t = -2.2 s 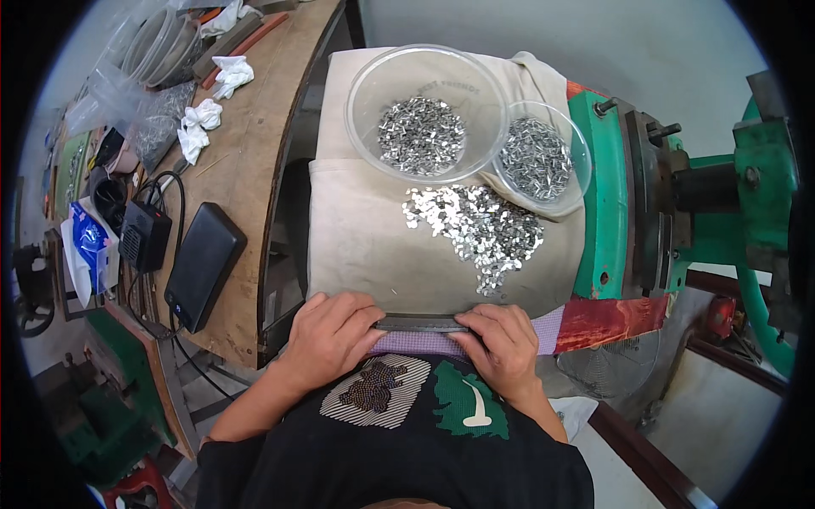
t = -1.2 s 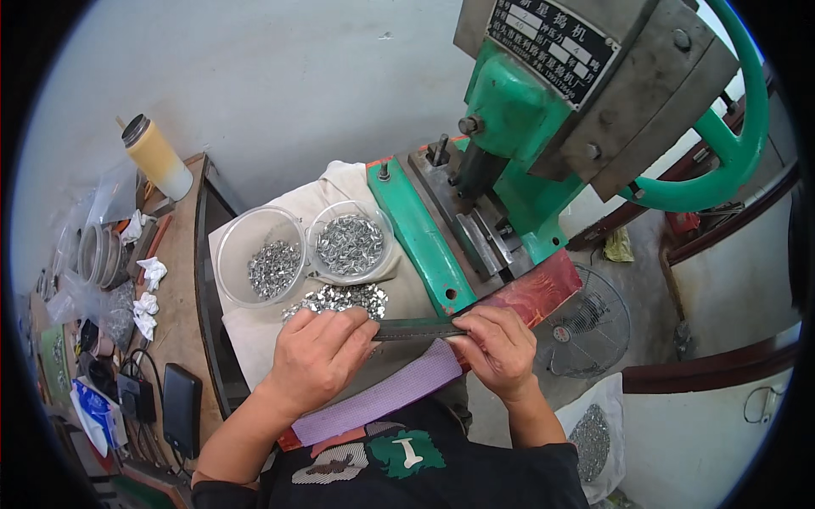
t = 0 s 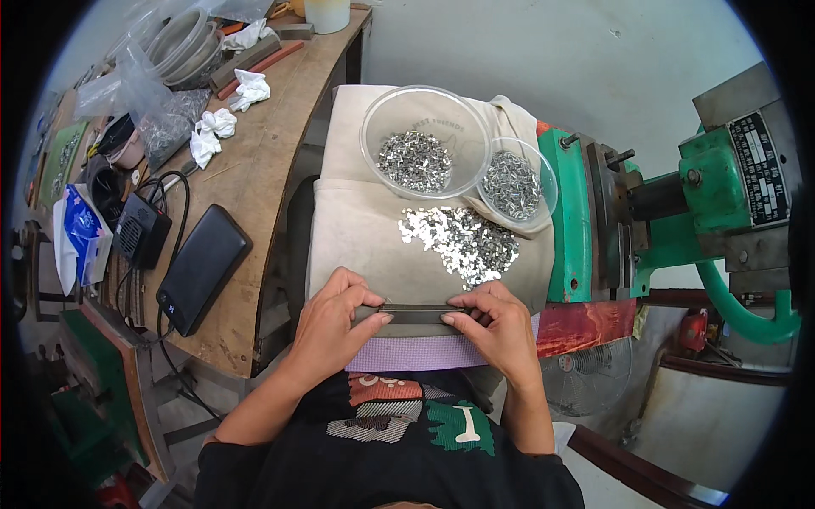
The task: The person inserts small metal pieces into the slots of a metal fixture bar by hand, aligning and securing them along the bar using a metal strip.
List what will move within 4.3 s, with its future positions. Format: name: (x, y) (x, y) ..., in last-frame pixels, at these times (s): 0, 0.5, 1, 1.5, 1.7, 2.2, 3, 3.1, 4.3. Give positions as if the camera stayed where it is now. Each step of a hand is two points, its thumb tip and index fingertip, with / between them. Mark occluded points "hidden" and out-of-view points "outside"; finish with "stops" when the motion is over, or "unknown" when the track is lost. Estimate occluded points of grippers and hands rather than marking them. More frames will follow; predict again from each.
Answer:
slotted dark metal fixture bar: (415, 310) (419, 326) (419, 324) (422, 328) (421, 329) (424, 325) (426, 329) (426, 329) (431, 323)
flat metal strip: (415, 317) (419, 328) (419, 326) (422, 331) (422, 334) (423, 330) (427, 335) (427, 334) (435, 330)
left hand: (383, 322)/(375, 306) (381, 340)/(380, 321) (375, 336)/(378, 315) (377, 339)/(384, 322) (378, 340)/(383, 322) (385, 338)/(386, 314) (394, 341)/(391, 320) (394, 340)/(389, 319) (395, 352)/(382, 315)
right hand: (447, 321)/(455, 301) (448, 335)/(458, 316) (447, 336)/(457, 317) (445, 339)/(458, 320) (446, 340)/(458, 321) (446, 341)/(459, 317) (457, 342)/(468, 321) (456, 342)/(468, 321) (450, 347)/(456, 324)

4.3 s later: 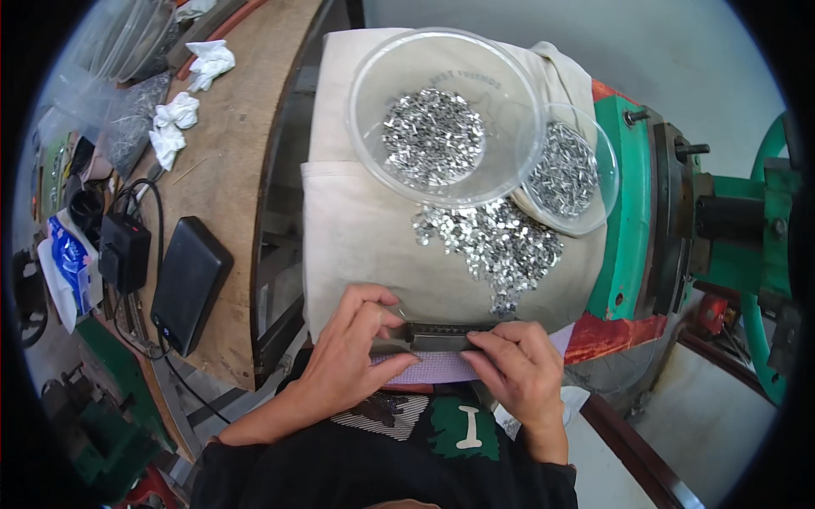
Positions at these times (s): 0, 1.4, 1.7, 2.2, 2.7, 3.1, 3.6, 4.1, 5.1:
flat metal strip: (455, 342) (507, 294) (507, 294) (507, 294) (507, 294) (507, 294) (519, 299) (463, 332) (447, 342)
right hand: (470, 357)/(479, 336) (480, 333)/(484, 321) (484, 333)/(488, 319) (483, 335)/(484, 320) (483, 337)/(485, 321) (479, 336)/(485, 318) (525, 316)/(537, 295) (480, 348)/(482, 324) (484, 350)/(497, 323)

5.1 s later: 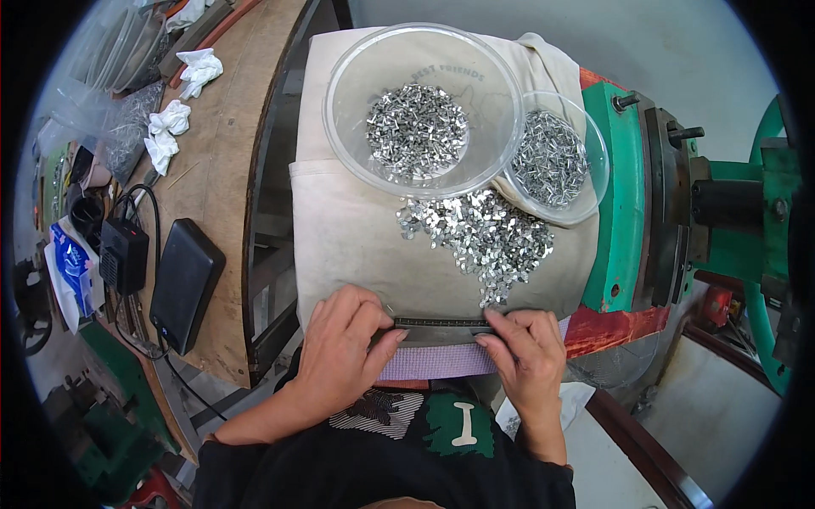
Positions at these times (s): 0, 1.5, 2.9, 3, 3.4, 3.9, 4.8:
slotted dark metal fixture bar: (439, 326) (437, 332) (433, 326) (434, 325) (434, 326) (435, 343) (433, 340)
right hand: (477, 344)/(489, 316) (466, 343)/(477, 326) (464, 336)/(478, 311) (465, 341)/(481, 313) (466, 344)/(481, 315) (471, 352)/(482, 336) (471, 351)/(481, 331)

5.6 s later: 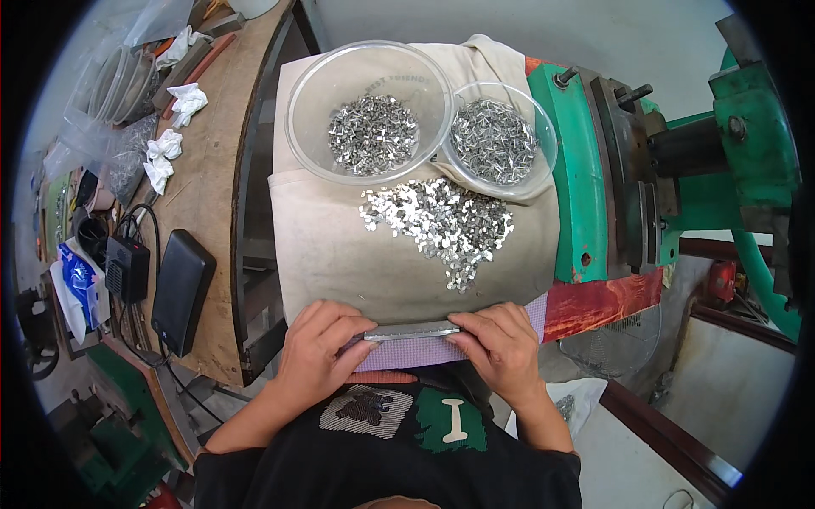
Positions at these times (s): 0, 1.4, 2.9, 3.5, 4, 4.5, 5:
slotted dark metal fixture bar: (410, 331) (412, 314) stops
flat metal strip: (410, 335) (410, 323) (473, 286) (436, 304) (451, 294) (449, 296) (443, 300)
left hand: (368, 348)/(367, 329) (374, 343)/(356, 318) (372, 341)/(358, 319) (362, 329)/(355, 321) (363, 342)/(385, 319) (360, 343)/(377, 318) (361, 346)/(383, 322)
right hand: (451, 340)/(457, 319) (432, 337)/(431, 315) (488, 304)/(494, 281) (457, 321)/(460, 297) (471, 311)/(473, 286) (467, 314)/(471, 289) (461, 318)/(466, 295)

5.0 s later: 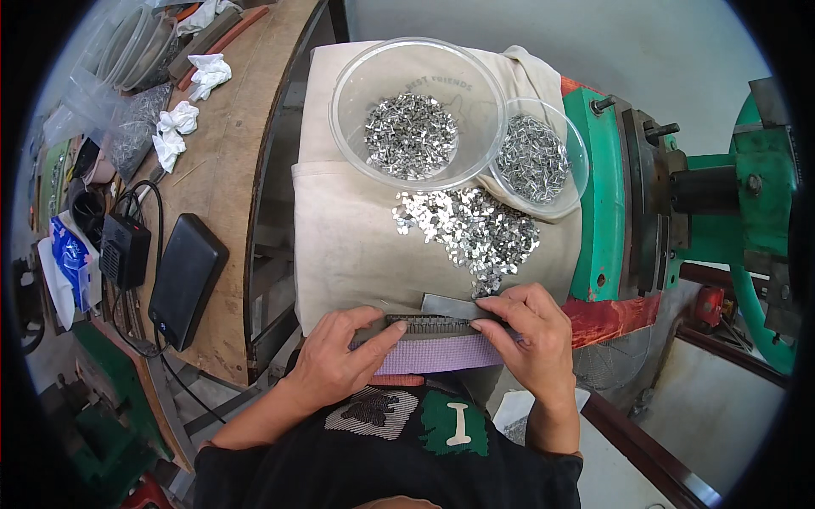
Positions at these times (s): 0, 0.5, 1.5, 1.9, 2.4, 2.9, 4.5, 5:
slotted dark metal fixture bar: (432, 324) (428, 327) (426, 329) (425, 337) (436, 323) (434, 326) (448, 317) (448, 317)
flat metal strip: (462, 308) (423, 326) (428, 335) (428, 343) (443, 331) (441, 332) (448, 322) (448, 322)
left hand: (372, 349)/(400, 327) (374, 334)/(368, 326) (385, 344)/(376, 321) (382, 353)/(384, 335) (396, 341)/(401, 322) (396, 342)/(402, 322) (55, 279)/(46, 278) (46, 258)/(47, 265)
right hand: (478, 328)/(486, 305) (450, 340)/(449, 317) (463, 344)/(473, 322) (462, 351)/(470, 332) (471, 339)/(480, 323) (468, 342)/(475, 324) (511, 301)/(513, 283) (515, 297)/(515, 285)

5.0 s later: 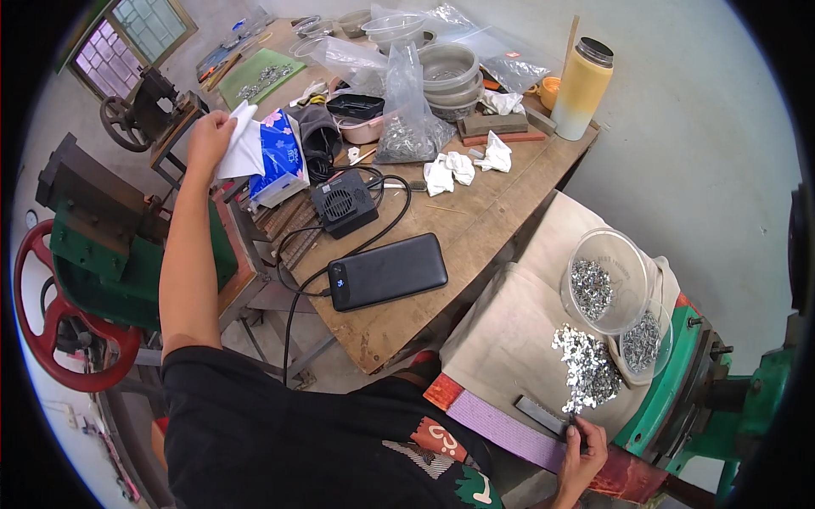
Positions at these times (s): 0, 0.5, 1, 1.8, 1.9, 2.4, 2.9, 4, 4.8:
white paper tissue: (241, 144) (203, 91) (620, 491) (545, 507) (539, 507) (548, 461) (542, 450) outside (398, 113)
left hand: (235, 124)/(228, 128) (180, 74)/(182, 76) (544, 498)/(594, 496) outside outside (538, 455)/(567, 435) (528, 439)/(543, 432) outside (357, 96)/(389, 72)
right hand: (574, 430)/(578, 422) (574, 430)/(577, 423) (578, 440)/(584, 433) (573, 446)/(581, 439) (571, 449)/(579, 442) (553, 471)/(577, 410) (570, 469)/(581, 453) outside (562, 459)/(586, 455)

